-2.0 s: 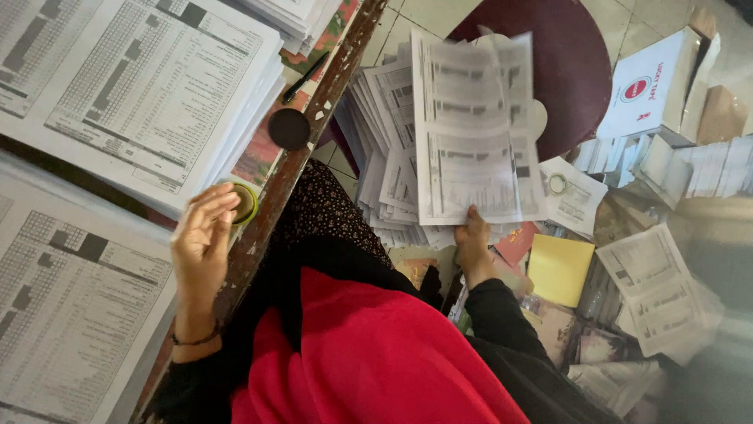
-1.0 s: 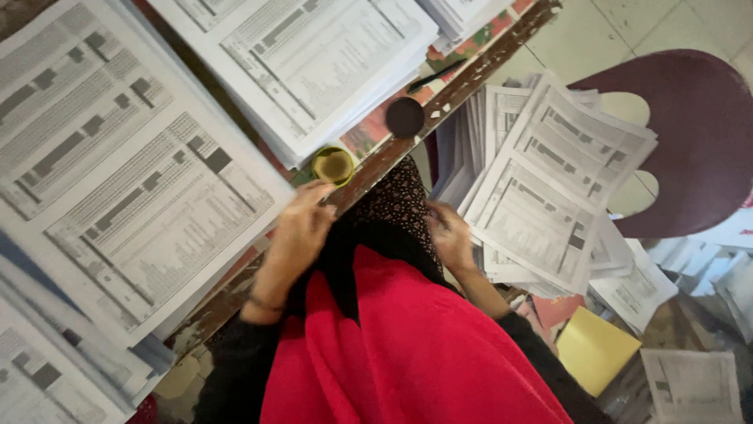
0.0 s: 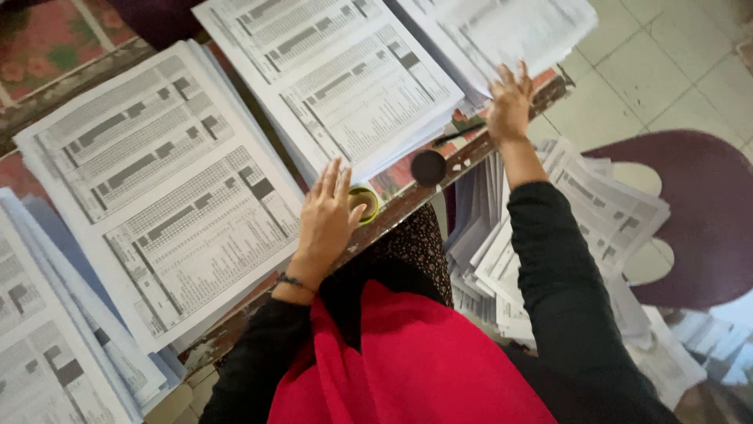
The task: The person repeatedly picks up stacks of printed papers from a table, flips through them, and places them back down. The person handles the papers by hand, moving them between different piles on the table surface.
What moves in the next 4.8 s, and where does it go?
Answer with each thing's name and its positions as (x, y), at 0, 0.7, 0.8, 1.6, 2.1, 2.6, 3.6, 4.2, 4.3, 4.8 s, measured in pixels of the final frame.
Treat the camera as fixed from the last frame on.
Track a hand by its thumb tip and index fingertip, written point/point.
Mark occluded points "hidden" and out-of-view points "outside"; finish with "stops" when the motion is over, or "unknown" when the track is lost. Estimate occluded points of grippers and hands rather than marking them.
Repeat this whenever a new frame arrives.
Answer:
set of printed sheets: (506, 24) (343, 97) (324, 114) (185, 220) (226, 160) (183, 235) (210, 276) (135, 182) (129, 177) (135, 168)
left hand: (364, 205)/(348, 166) (316, 220)/(288, 188) (279, 269)/(228, 235) outside (213, 327)/(200, 288) (148, 358)/(152, 359) (169, 347)/(168, 334) outside outside (17, 297)/outside
right hand: (498, 92)/(489, 86) (359, 173)/(345, 160) (341, 153)/(320, 123) (227, 200)/(237, 200) (177, 107)/(129, 95) (226, 327)/(218, 331) (301, 268)/(297, 249) (254, 170)/(243, 153) (256, 163)/(258, 162) (253, 182)/(251, 185)

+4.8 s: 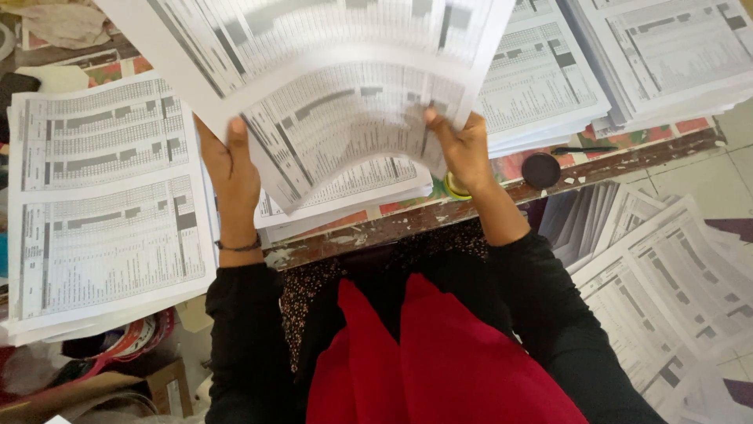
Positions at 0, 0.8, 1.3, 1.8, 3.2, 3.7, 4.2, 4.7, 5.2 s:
set of printed sheets: (329, 65) (507, 141) (737, 300) (653, 281) stops
set of printed sheets: hidden hidden hidden hidden (668, 38) (493, 68) (329, 129) (365, 81) (358, 18)
left hand: (232, 120)/(200, 79) (456, 200)/(453, 180) (450, 205)/(462, 205) (435, 201)/(441, 198) (465, 183)/(468, 134) (413, 194)/(397, 147) (294, 236)/(294, 230) (173, 312)/(171, 290) (383, 234)/(368, 195)
right hand: (418, 108)/(413, 112) (549, 246)/(550, 236) (668, 372)/(672, 375) (686, 352)/(736, 359) (650, 81)/(637, 70) (490, 141)/(485, 119) (313, 236)/(313, 214) (416, 91)/(420, 76) (405, 52)/(417, 38)

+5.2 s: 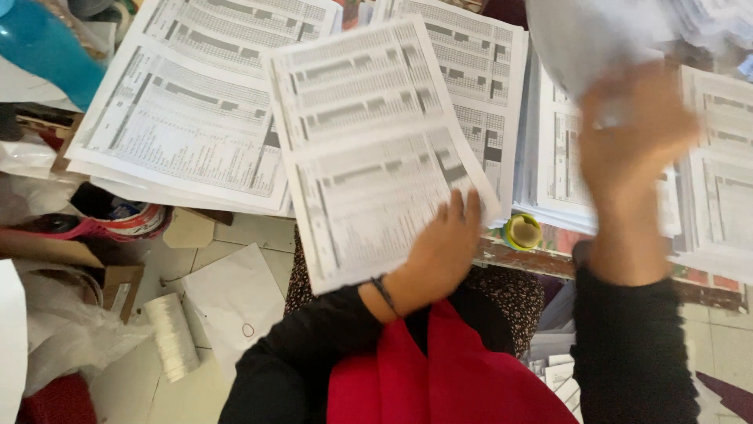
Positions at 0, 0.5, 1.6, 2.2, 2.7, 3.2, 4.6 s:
set of printed sheets: (582, 41) (397, 178) (451, 94) (477, 82) (459, 73) (455, 153) (673, 405)
left hand: (463, 236)/(468, 195) (286, 213)/(305, 227) (403, 128)/(367, 66) (426, 62)/(412, 12) (393, 101)/(352, 71) (418, 146)/(407, 158) (514, 233)/(517, 226)
right hand: (598, 90)/(631, 83) (349, 285)/(342, 282) (558, 176)/(572, 157) (580, 142)/(577, 138) (529, 172)/(526, 164) (582, 296)/(551, 249) (560, 407)/(557, 406)

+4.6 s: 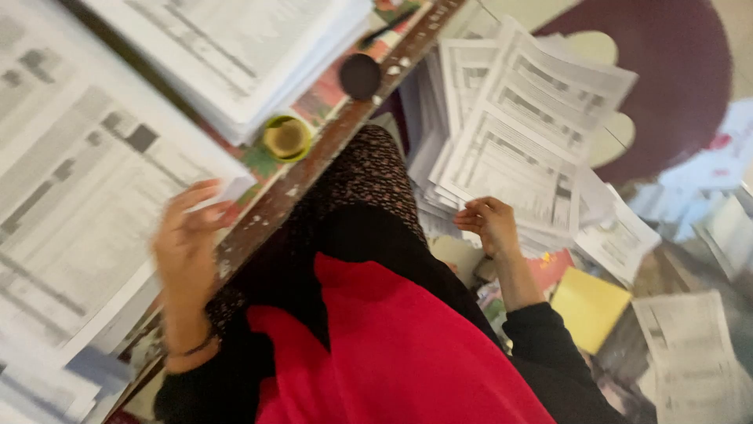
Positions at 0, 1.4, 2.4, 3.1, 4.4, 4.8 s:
set of printed sheets: hidden outside (33, 136) outside (10, 262) (19, 261)
left hand: (221, 209)/(221, 193) (267, 125)/(239, 92) (110, 331)/(99, 318) outside (95, 368)/(107, 365) (117, 357)/(122, 360)
right hand: (466, 201)/(465, 201) outside (121, 264)/(92, 256) (51, 148)/(68, 153) (130, 382)/(123, 366) (132, 387)/(123, 371)

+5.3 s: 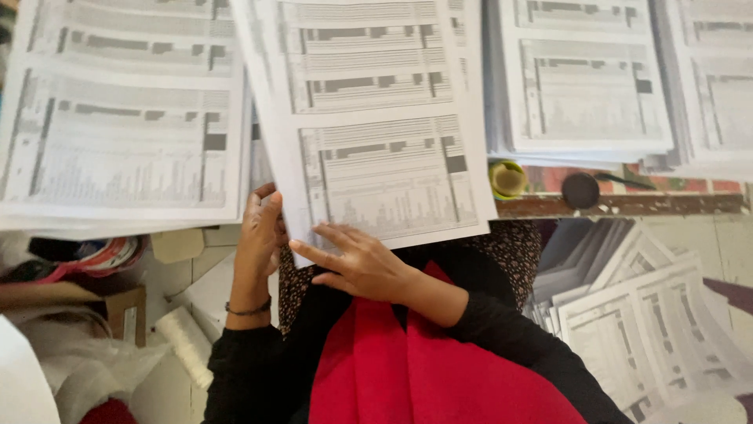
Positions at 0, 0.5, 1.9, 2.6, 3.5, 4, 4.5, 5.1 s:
set of printed sheets: (371, 118) (395, 169) (491, 17) (565, 136) (672, 355) (643, 343) (666, 308) (666, 308)
left hand: (284, 196)/(281, 185) (316, 230)/(307, 206) (348, 72)/(327, 30) (362, 134)/(357, 117) (535, 225)/(547, 223) (505, 202)/(517, 196) (493, 213)/(508, 184) (488, 218)/(502, 186)
right hand: (315, 272)/(299, 237) (467, 203)/(467, 197) (492, 106)/(504, 87) (600, 245)/(563, 210) (629, 409)/(633, 413) outside (513, 215)/(524, 187) (697, 171)/(735, 119)

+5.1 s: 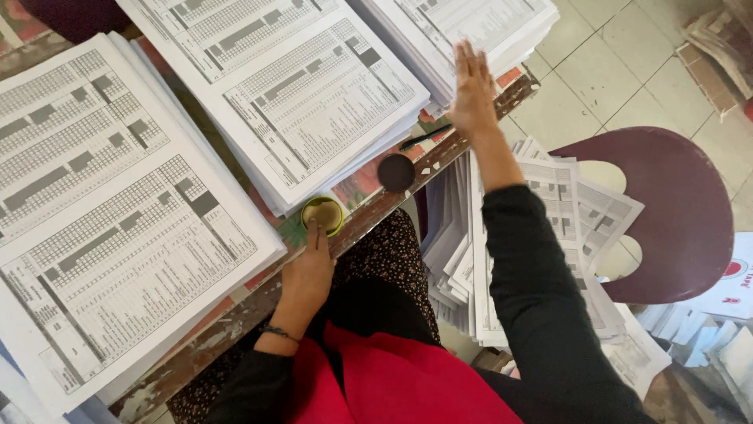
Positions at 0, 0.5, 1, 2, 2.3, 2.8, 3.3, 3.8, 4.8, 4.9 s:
set of printed sheets: (471, 18) (448, 17) (263, 84) (90, 272) (119, 159) (51, 276) (28, 409) (104, 396) outside outside
left hand: (333, 262)/(322, 228) (299, 216)/(297, 173) (267, 243)/(231, 215) outside outside (130, 418)/(135, 408) outside outside outside outside
right hand: (463, 104)/(454, 47) (458, 66)/(438, 47) (325, 166)/(313, 163) (136, 257)/(153, 259) (150, 143)/(155, 150) (120, 341)/(112, 344) outside (222, 344)/(228, 330) (187, 226)/(185, 218) (195, 208)/(192, 217)

